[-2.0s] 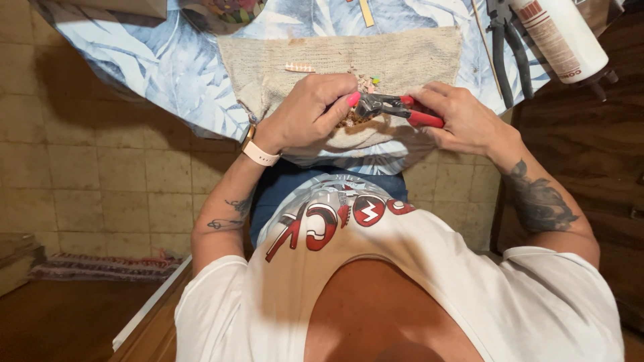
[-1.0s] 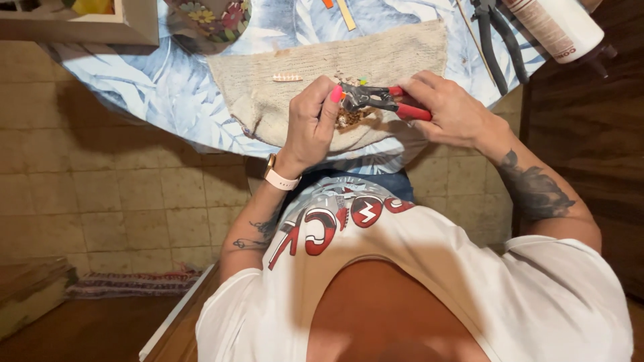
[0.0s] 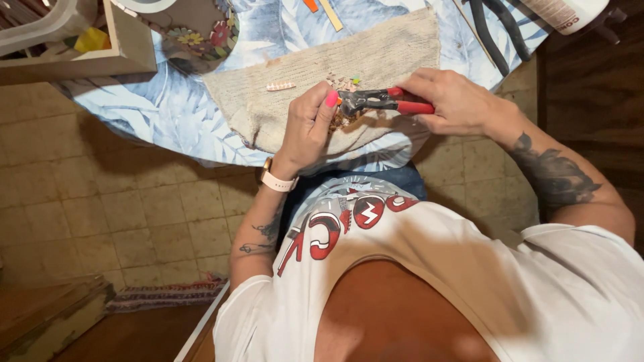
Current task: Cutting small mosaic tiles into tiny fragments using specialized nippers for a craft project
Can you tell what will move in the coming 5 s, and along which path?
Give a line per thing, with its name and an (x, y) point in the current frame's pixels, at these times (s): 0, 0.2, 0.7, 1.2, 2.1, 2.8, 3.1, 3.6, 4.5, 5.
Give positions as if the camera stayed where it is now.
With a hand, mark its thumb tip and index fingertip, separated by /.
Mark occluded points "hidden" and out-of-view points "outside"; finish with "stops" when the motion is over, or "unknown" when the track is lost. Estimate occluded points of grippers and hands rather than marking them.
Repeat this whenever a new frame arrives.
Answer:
red-handled tile nippers: (385, 100) (388, 100) (387, 102) (388, 103) (463, 26) (476, 40) (417, 96) (447, 56) (378, 37) (375, 43)
small rounded orange tile piece: (339, 101) (341, 103) (338, 108) (335, 108) hidden (288, 28) (288, 28) (308, 46) (347, 81) (339, 86)
left hand: (330, 94)/(333, 115) (336, 95)/(322, 113) (335, 100)/(321, 117) (334, 99)/(319, 116) (290, 31)/(283, 44) (273, 93)/(270, 84) (268, 112)/(261, 101) (305, 27)/(276, 14) (321, 92)/(335, 77) (327, 89)/(328, 92)
right hand: (416, 120)/(398, 92) (420, 119)/(397, 88) (421, 119)/(397, 92) (421, 117)/(400, 95) (436, 50)/(419, 43) (438, 66)/(429, 51) (425, 111)/(424, 88) (437, 74)/(444, 53) (351, 78)/(353, 69) (341, 85)/(349, 69)

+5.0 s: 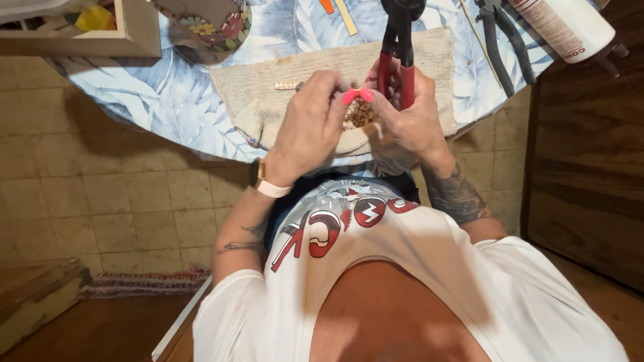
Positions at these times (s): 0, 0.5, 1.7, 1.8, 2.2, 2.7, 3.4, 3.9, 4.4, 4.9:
red-handled tile nippers: (399, 52) (402, 81) (385, 104) (385, 104) (389, 103) (394, 103) (468, 55) (499, 56) (497, 67) (472, 77)
small rounded orange tile piece: (357, 92) hidden hidden hidden hidden hidden hidden (307, 18) stops
left hand: (350, 95)/(347, 97) (319, 92)/(316, 110) (328, 98)/(328, 113) (329, 98)/(327, 113) (336, 95)/(326, 115) (342, 95)/(331, 113) (292, 18)/(302, 16) (306, 24)/(285, 39) (284, 95)/(276, 76) (283, 100)/(283, 91)
right hand: (361, 91)/(369, 75) (417, 109)/(404, 84) (413, 125)/(397, 96) (413, 125)/(399, 98) (420, 120)/(405, 98) (428, 117)/(414, 101) (450, 75)/(437, 72) (478, 78)/(463, 74) (466, 85)/(462, 74) (443, 100)/(436, 84)

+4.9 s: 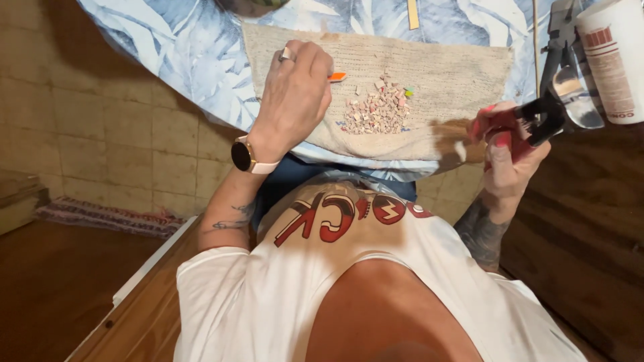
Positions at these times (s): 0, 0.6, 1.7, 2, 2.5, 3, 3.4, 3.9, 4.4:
red-handled tile nippers: (535, 121) (468, 107) (413, 94) (413, 93) (421, 82) (424, 84) (453, 114) (446, 117) (431, 127)
orange tile strip with ribbed white back: (335, 76) (354, 91) (358, 88) (352, 81) (350, 87) (334, 72) (322, 61) stops
small square orange tile piece: hidden hidden hidden hidden (371, 86) (381, 105) (405, 111) (387, 110) (398, 108)
left hand: (319, 81)/(323, 73) (363, 101)/(359, 70) (351, 87)/(341, 90) (339, 78)/(358, 51) (338, 76)/(368, 55) (367, 99)/(383, 76) (389, 111)/(399, 90) (383, 101)/(376, 123) (396, 97)/(385, 112)
right hand: (498, 136)/(490, 113) (472, 142)/(466, 108) (439, 127)/(436, 105) (441, 121)/(436, 101) (430, 103)/(442, 93) (378, 109)/(404, 98) (408, 119)/(432, 111) (448, 146)/(453, 125) (446, 158)/(447, 126)

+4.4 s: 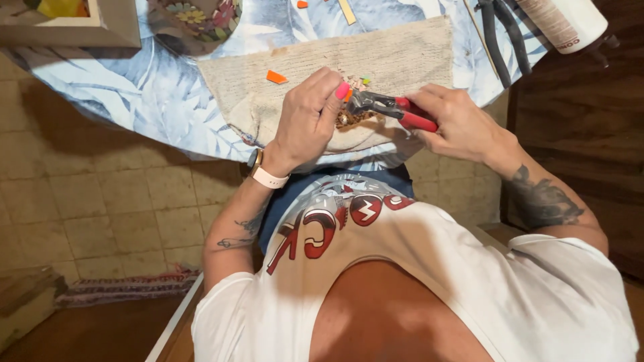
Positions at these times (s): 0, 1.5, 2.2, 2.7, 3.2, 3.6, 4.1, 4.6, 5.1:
red-handled tile nippers: (392, 108) (396, 107) (399, 112) stops
small square orange tile piece: (348, 96) (355, 100) (359, 106) (360, 108) (361, 109) (362, 110) (363, 107) hidden hidden
left hand: (342, 85)/(339, 103) (352, 92)/(345, 107) (357, 95)/(351, 112) (363, 98)/(352, 114) (363, 99)/(355, 114) (362, 101)/(356, 114) (362, 96)/(345, 109) (357, 105)/(354, 116) (359, 107)/(356, 118)
right hand: (414, 131)/(406, 103) (417, 132)/(410, 105) (419, 136)/(411, 113) (415, 136)/(411, 109) (418, 139)/(411, 117) (420, 137)/(412, 115) (431, 135)/(413, 112) (418, 137)/(410, 108) (420, 137)/(412, 116)

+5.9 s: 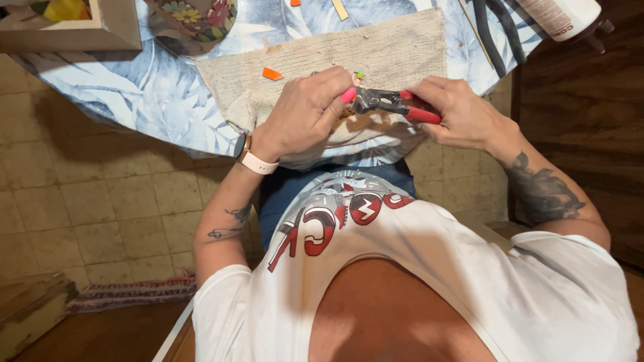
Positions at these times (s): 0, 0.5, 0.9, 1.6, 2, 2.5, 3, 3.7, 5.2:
left hand: (349, 95)/(350, 101) (347, 93)/(348, 109) (352, 91)/(349, 106) (354, 92)/(356, 101) (361, 86)/(346, 98) (355, 88)/(357, 102) (357, 86)/(356, 103) (356, 95)/(365, 96) (362, 88)/(358, 97)

